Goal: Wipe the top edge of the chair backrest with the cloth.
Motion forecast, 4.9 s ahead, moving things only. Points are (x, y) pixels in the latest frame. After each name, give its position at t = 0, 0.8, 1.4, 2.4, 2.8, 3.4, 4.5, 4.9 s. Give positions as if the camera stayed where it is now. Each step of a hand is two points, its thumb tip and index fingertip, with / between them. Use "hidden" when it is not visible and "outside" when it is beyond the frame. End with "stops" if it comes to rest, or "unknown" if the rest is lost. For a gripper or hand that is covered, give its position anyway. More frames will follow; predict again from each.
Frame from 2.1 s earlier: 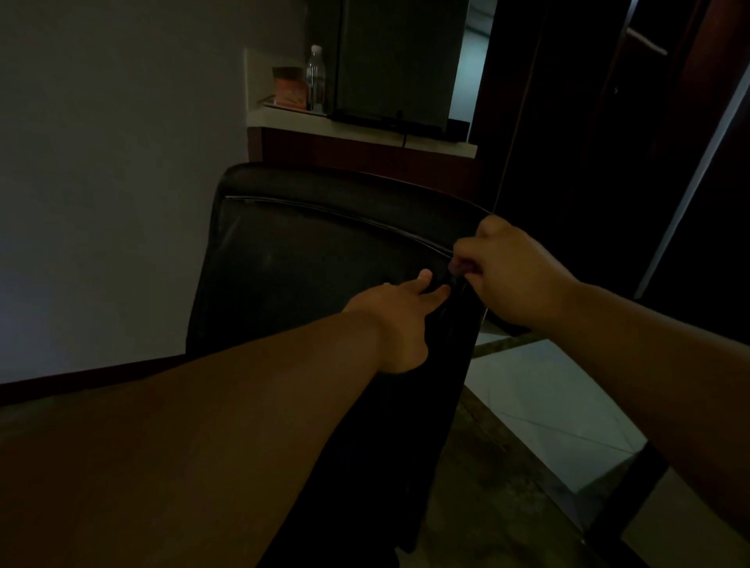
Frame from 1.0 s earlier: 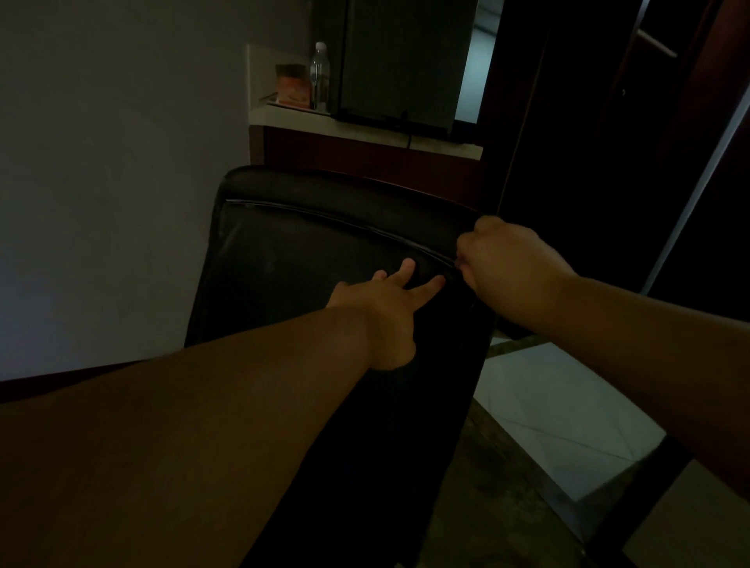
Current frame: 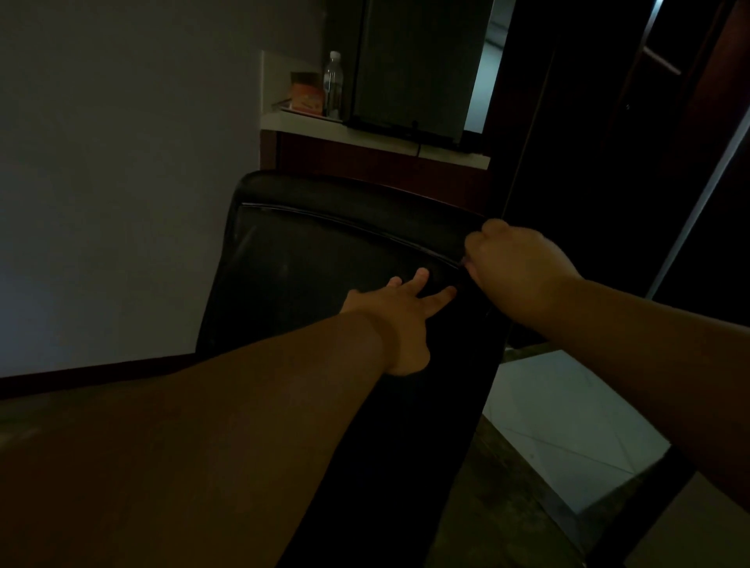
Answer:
small purple cloth: (465, 262) (461, 269) (455, 262) (445, 256) (442, 250) (432, 255) (426, 254) (420, 251)
black leather office chair: (354, 349) (360, 346) (359, 343) (356, 342) (356, 339) (361, 336) (368, 339) (367, 334)
left hand: (419, 353)/(453, 287) (416, 318)/(422, 261) (415, 319)/(420, 262) (412, 320)/(419, 263) (412, 317)/(419, 264) (411, 316)/(420, 263) (395, 284)/(394, 249) (389, 290)/(382, 247)
right hand: (476, 274)/(470, 260) (462, 278)/(460, 264) (460, 267)/(453, 255) (450, 261)/(444, 251) (447, 256)/(442, 247) (442, 261)/(434, 251) (439, 273)/(435, 260) (429, 267)/(430, 260)

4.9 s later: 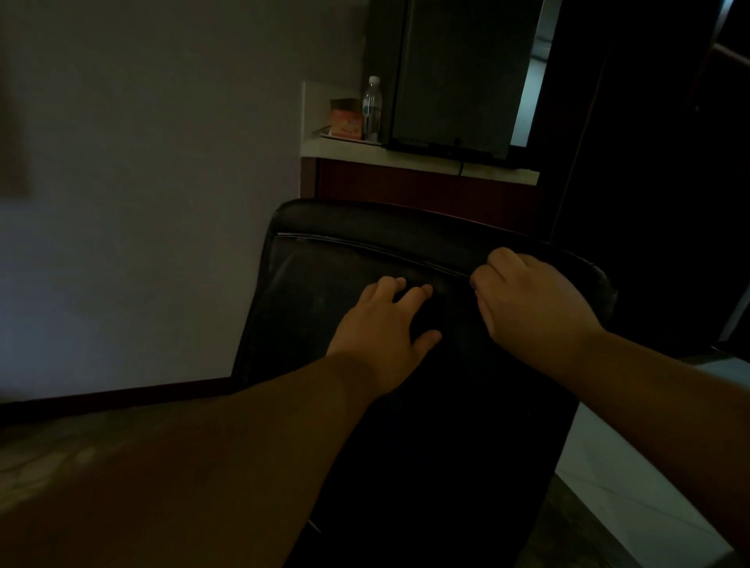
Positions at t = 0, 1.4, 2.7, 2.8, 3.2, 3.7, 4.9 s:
small purple cloth: (473, 285) (444, 269) (316, 260) (319, 264) (380, 296) (391, 315) (403, 262)
black leather office chair: (412, 381) (363, 365) (235, 364) (241, 368) (255, 379) (241, 387) (259, 407)
left hand: (438, 330)/(428, 280) (385, 332)/(399, 267) (270, 328)/(289, 262) (271, 326)/(291, 262) (286, 330)/(305, 269) (278, 337)/(296, 272) (329, 359)/(356, 289)
right hand: (485, 303)/(487, 295) (450, 284)/(444, 270) (321, 266)/(317, 252) (326, 271)/(320, 258) (378, 305)/(374, 287) (387, 324)/(380, 307) (399, 271)/(395, 253)

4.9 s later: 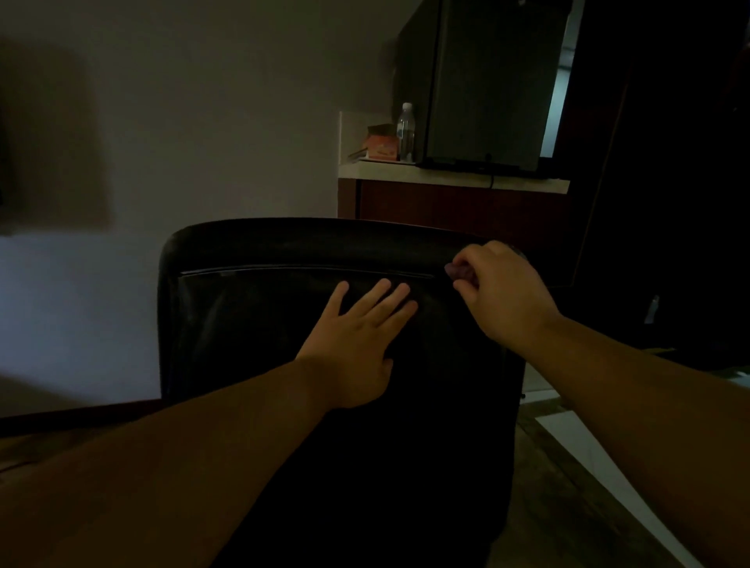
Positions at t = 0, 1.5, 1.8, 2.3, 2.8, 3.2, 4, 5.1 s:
small purple cloth: (458, 272) (423, 272) (424, 267) (421, 260) (416, 260) (411, 261) (403, 262) (388, 256)
black leather office chair: (342, 396) (339, 381) stops
left hand: (398, 356)/(418, 295) (321, 382)/(371, 303) (323, 380)/(362, 301) (323, 382)/(362, 302) (323, 379)/(360, 302) (322, 381)/(360, 304) (290, 401)/(338, 319) (289, 400)/(337, 321)
right hand: (456, 279)/(451, 264) (422, 274)/(420, 270) (421, 271)/(418, 265) (418, 264)/(417, 260) (414, 263)/(414, 259) (406, 266)/(407, 261) (400, 264)/(400, 264) (386, 263)/(385, 259)

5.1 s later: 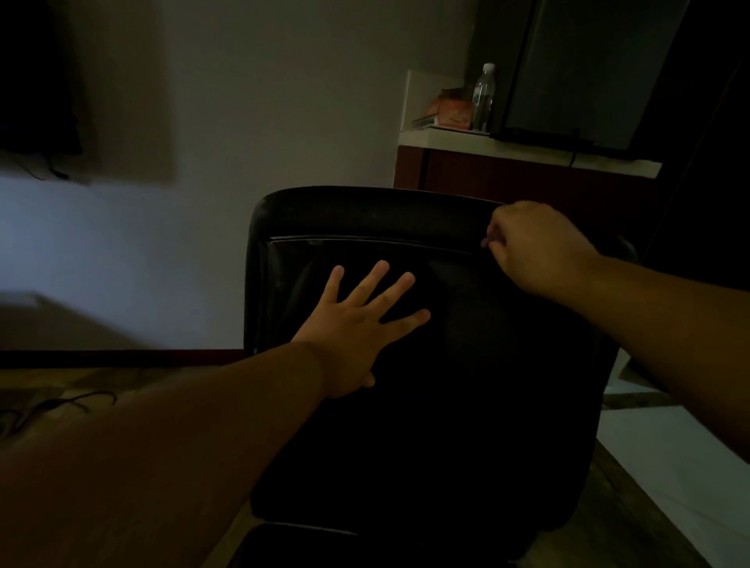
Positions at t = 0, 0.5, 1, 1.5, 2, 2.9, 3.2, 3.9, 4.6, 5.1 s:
small purple cloth: (487, 240) (468, 249) (466, 240) (466, 239) (455, 247) (450, 240) (447, 237) (426, 242) (415, 241) (412, 237)
left hand: (370, 379)/(426, 305) (372, 378)/(427, 304) (371, 380)/(424, 305) (371, 380)/(425, 305) (371, 380)/(425, 305) (380, 355)/(416, 294) (360, 354)/(398, 295) (356, 359)/(397, 298) stops
right hand: (486, 247)/(483, 243) (471, 249)/(470, 241) (464, 243)/(465, 237) (464, 244)/(465, 238) (455, 248)/(454, 241) (450, 250)/(447, 240) (444, 239)/(444, 231) (425, 239)/(425, 234) (413, 242)/(413, 235) (409, 237)/(410, 230)

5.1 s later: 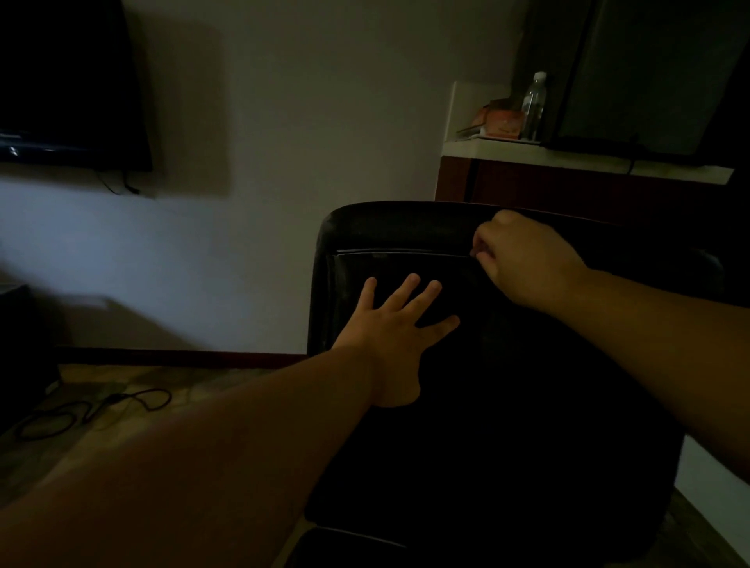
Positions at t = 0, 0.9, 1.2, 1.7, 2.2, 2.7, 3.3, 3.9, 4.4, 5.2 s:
small purple cloth: (477, 251) (462, 252) (461, 247) (459, 239) (450, 240) (441, 243) (424, 254) (431, 240) (424, 235) (404, 242)
black leather office chair: (499, 382) (498, 382) (498, 381) (500, 379) (496, 376) (495, 375) (495, 373) (494, 372) (492, 370) (485, 368)
left hand: (420, 370)/(460, 311) (419, 363)/(458, 312) (413, 366)/(457, 314) (407, 367)/(458, 317) (397, 373)/(455, 319) (397, 369)/(452, 319) (406, 360)/(453, 319) (409, 360)/(453, 320) (414, 365)/(455, 319) (404, 369)/(449, 325)
right hand: (474, 251)/(474, 244) (459, 255)/(458, 249) (459, 249)/(457, 243) (457, 243)/(457, 237) (449, 243)/(447, 239) (440, 244)/(440, 241) (422, 255)/(421, 250) (429, 244)/(427, 237) (422, 237)/(421, 232) (402, 244)/(400, 238)

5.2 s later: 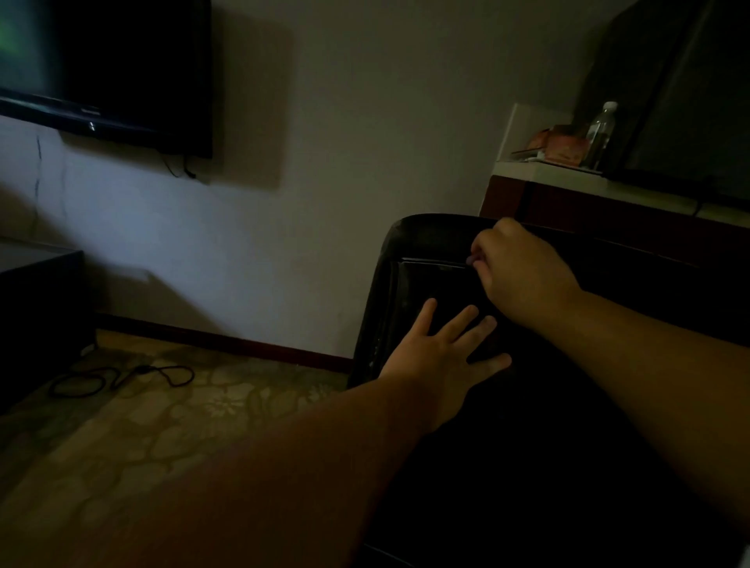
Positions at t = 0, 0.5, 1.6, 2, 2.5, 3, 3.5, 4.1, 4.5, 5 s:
small purple cloth: (473, 258) (469, 253) (451, 266) (456, 251) (448, 254) (435, 258) (428, 259) (413, 256) (406, 244) (398, 300)
black leather office chair: (548, 399) (550, 400) (537, 393) (533, 390) (530, 389) (526, 389) stops
left hand: (458, 387)/(511, 349) (459, 396)/(505, 360) (421, 382)/(372, 333) (418, 380)/(373, 331) (415, 380)/(369, 326) (413, 378)/(370, 328) (411, 379)/(369, 329) (408, 379)/(367, 331) stops
right hand: (472, 260)/(470, 253) (468, 254)/(467, 249) (447, 271)/(447, 263) (453, 258)/(452, 248) (444, 258)/(445, 252) (432, 257)/(436, 251) (423, 260)/(428, 253) (406, 253)/(411, 248) (402, 244)/(410, 243) (398, 303)/(402, 301)

